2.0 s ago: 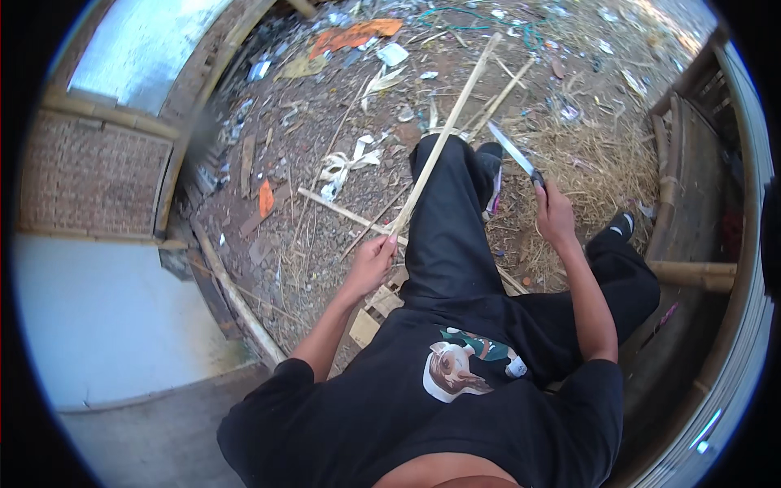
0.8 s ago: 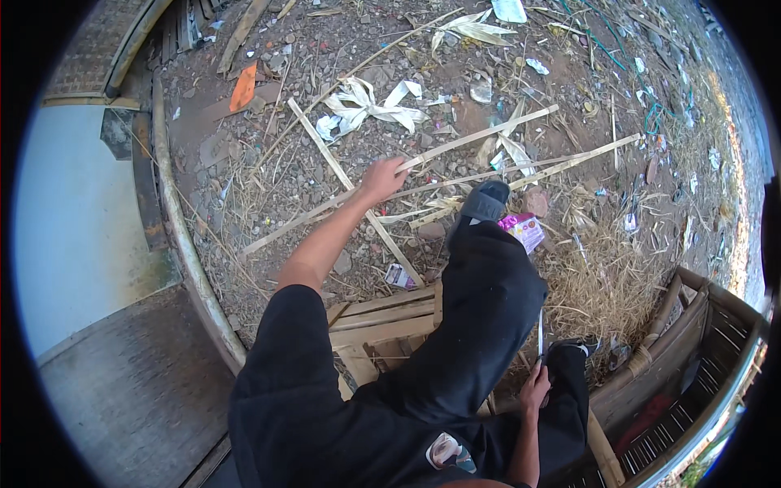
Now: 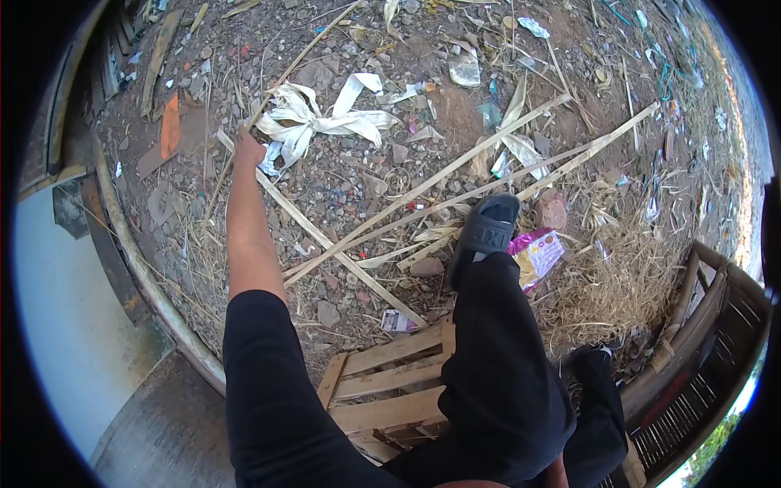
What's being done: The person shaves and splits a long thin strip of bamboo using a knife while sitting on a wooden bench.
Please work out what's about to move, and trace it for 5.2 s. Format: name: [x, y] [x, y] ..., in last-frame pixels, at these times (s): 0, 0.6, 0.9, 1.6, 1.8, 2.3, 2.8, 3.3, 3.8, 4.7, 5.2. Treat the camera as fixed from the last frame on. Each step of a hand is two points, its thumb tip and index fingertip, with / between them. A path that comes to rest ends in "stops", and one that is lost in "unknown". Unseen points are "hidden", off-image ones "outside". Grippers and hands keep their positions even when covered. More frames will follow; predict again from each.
knife with black handle: [561, 375] [558, 380] [556, 369] [663, 391] [657, 397] [661, 412] [664, 403] [619, 379] [593, 367] [605, 345] [598, 332]
long thin bamboo strip with a node: [271, 93] [299, 92] [228, 110] [590, 441] outside outside outside outside outside outside outside
left hand: [259, 141]/[244, 121] [259, 169]/[256, 166] [217, 226]/[218, 222] [454, 480]/[456, 464] [448, 479]/[444, 465] [509, 470]/[507, 457] [551, 457]/[551, 442] [574, 417]/[553, 415] [585, 401]/[571, 391] [544, 427]/[532, 419] outside/[430, 485]
right hand: [561, 408]/[554, 419] [559, 398]/[551, 408] [555, 386]/[547, 392] [657, 396]/[652, 376] [656, 394]/[650, 383] [656, 413]/[652, 404] [649, 410]/[634, 403] [611, 388]/[599, 390] [583, 384]/[582, 380] [605, 359]/[598, 355] [601, 352]/[597, 347]

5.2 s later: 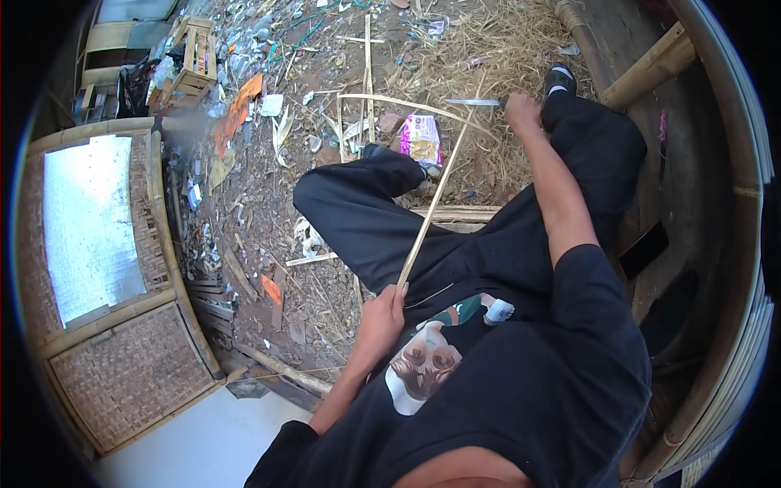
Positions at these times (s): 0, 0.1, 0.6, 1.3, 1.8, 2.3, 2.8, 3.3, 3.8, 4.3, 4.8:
knife with black handle: [484, 102] [486, 106] [480, 66] [427, 123] [473, 97] [478, 83] [488, 67] [467, 103] [455, 138] [454, 142] [448, 149]
long thin bamboo strip with a node: [415, 250] [408, 245] [401, 179] [421, 157] [435, 193] [411, 219] [443, 174] [455, 166] [453, 163] [450, 170] [442, 169]
left hand: [401, 284]/[398, 294] [395, 278]/[393, 291] [401, 191]/[405, 209] [418, 156]/[419, 180] [433, 200]/[428, 223] [406, 236]/[405, 257] [442, 176]/[445, 182] [458, 160]/[463, 176] [453, 160]/[457, 175] [452, 168]/[452, 182] [444, 167]/[443, 179]
right hand: [513, 101]/[515, 103] [502, 107]/[507, 108] [493, 89]/[503, 94] [453, 127]/[456, 127] [499, 106]/[499, 108] [465, 92]/[471, 107] [465, 79]/[466, 89] [473, 111]/[485, 113] [479, 140]/[484, 138] [478, 146]/[483, 144] [468, 145]/[471, 146]

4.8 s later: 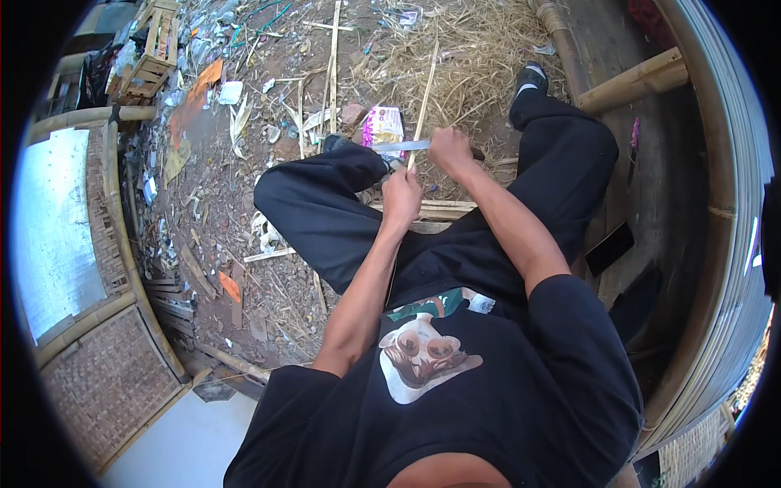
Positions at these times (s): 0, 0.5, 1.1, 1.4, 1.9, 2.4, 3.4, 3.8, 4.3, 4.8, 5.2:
knife with black handle: [415, 145] [435, 124] [431, 110] [426, 109] [402, 123] [425, 126] [406, 126] [398, 136] [408, 142] [419, 141] [417, 153]
long thin bamboo strip with a node: [410, 166] [393, 203] [389, 187] [387, 180] [390, 169] [400, 197] [390, 204] [396, 206] [406, 209] stops
left hand: [412, 165]/[410, 176] [394, 203]/[392, 218] [388, 191]/[391, 207] [387, 184]/[391, 201] [391, 168]/[393, 189] [401, 197]/[398, 217] [391, 209]/[391, 228] [396, 213]/[399, 224] [410, 214]/[403, 195] [415, 225]/[410, 200] [412, 223]/[407, 198]
right hand: [436, 141]/[439, 143] [457, 116]/[458, 119] [438, 119]/[457, 128] [431, 125]/[453, 140] [422, 134]/[439, 135] [455, 127]/[459, 126] [438, 130]/[443, 128] [434, 141]/[438, 138] [438, 150]/[443, 145] [446, 145]/[452, 143] [451, 157]/[455, 154]

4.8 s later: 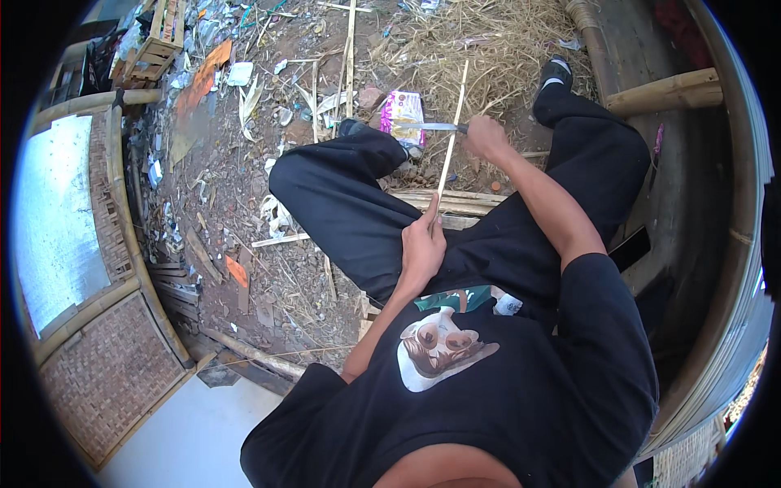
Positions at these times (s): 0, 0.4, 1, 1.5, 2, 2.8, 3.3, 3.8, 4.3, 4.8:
knife with black handle: [442, 127] [441, 140] [456, 133] [439, 140] [441, 156] [470, 96] [452, 131] [455, 145] [473, 109] [445, 152]
long thin bamboo strip with a node: [438, 199] [436, 197] [439, 200] [437, 198] [434, 203] [433, 203] [436, 202] [433, 212] stops
left hand: [439, 215]/[435, 189] [436, 213]/[432, 187] [437, 221]/[434, 197] [435, 217]/[432, 193] [435, 216]/[431, 192] [434, 222]/[431, 194] [438, 207]/[444, 211] [435, 213]/[433, 214] stops
right hand: [470, 133]/[476, 130] [476, 146]/[480, 143] [483, 136]/[486, 135] [475, 146]/[477, 142] [478, 156]/[480, 152] [498, 110]/[500, 109] [488, 139]/[490, 138] [486, 149]/[489, 147] [501, 119]/[504, 120] [478, 154]/[480, 151]

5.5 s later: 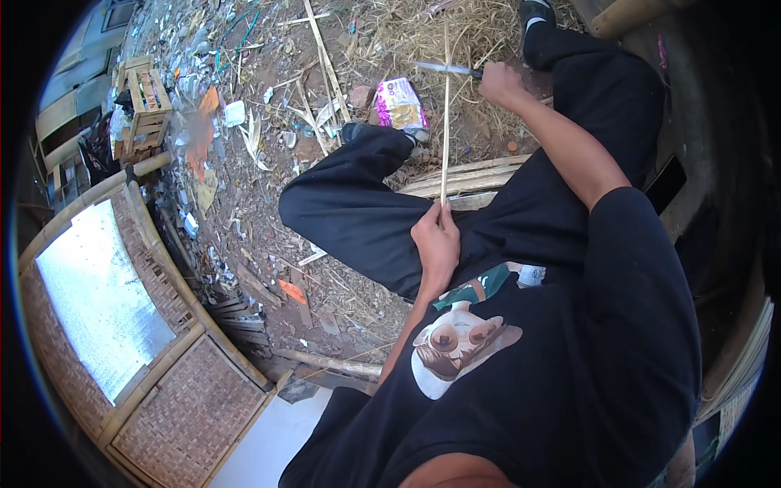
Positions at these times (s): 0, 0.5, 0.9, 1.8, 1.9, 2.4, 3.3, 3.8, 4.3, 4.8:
knife with black handle: [459, 70] [442, 128] [458, 69] [437, 104] [450, 93] [443, 114] [430, 98] [453, 73] [419, 74] [410, 61]
long thin bamboo strip with a node: [443, 199] [446, 197] [437, 195] [433, 193] [441, 196] [440, 196] [428, 203] [436, 206] [318, 169] [168, 128]
left hand: [447, 201]/[445, 200] [449, 198]/[447, 195] [439, 197]/[440, 199] [440, 197]/[447, 203] [443, 199]/[448, 205] [442, 201]/[442, 198] [433, 210]/[438, 209] [434, 213]/[433, 210] [317, 174]/[311, 176] [211, 106]/[207, 105]
right hand: [490, 83]/[492, 80] [484, 119]/[484, 115] [484, 83]/[490, 81] [475, 102]/[478, 100] [483, 89]/[486, 88] [480, 107]/[481, 105] [468, 101]/[472, 97] [483, 73]/[485, 71] [445, 82]/[455, 59] [412, 64]/[410, 51]

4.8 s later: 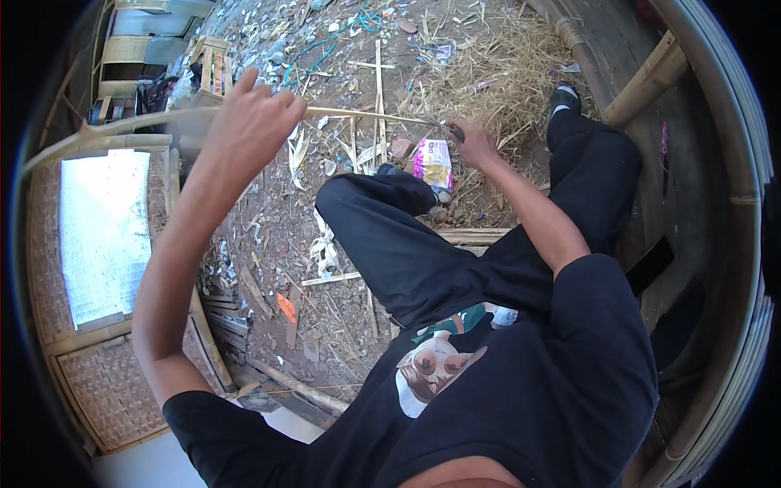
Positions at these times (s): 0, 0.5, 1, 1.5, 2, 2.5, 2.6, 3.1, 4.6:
knife with black handle: [447, 127] [423, 133] [454, 139] [453, 138] [460, 139] [457, 134] [454, 130] [473, 142] [479, 99]
long thin bamboo strip with a node: [250, 111] [232, 101] [235, 111] [314, 86] [333, 80] [339, 80] [343, 77] [352, 76] [360, 75]
left hand: [287, 110]/[284, 108] [58, 173]/[54, 146] [215, 95]/[272, 97] [321, 66]/[336, 88] [346, 61]/[355, 84] [359, 59]/[373, 82] [359, 56]/[377, 79] [366, 53]/[386, 77] [378, 51]/[398, 76]
right hand: [448, 129]/[449, 118] [423, 135]/[424, 124] [459, 143]/[458, 130] [454, 143]/[464, 141] [461, 143]/[468, 144] [458, 138]/[466, 141] [454, 134]/[461, 137] [477, 153]/[484, 156] [471, 114]/[477, 117]

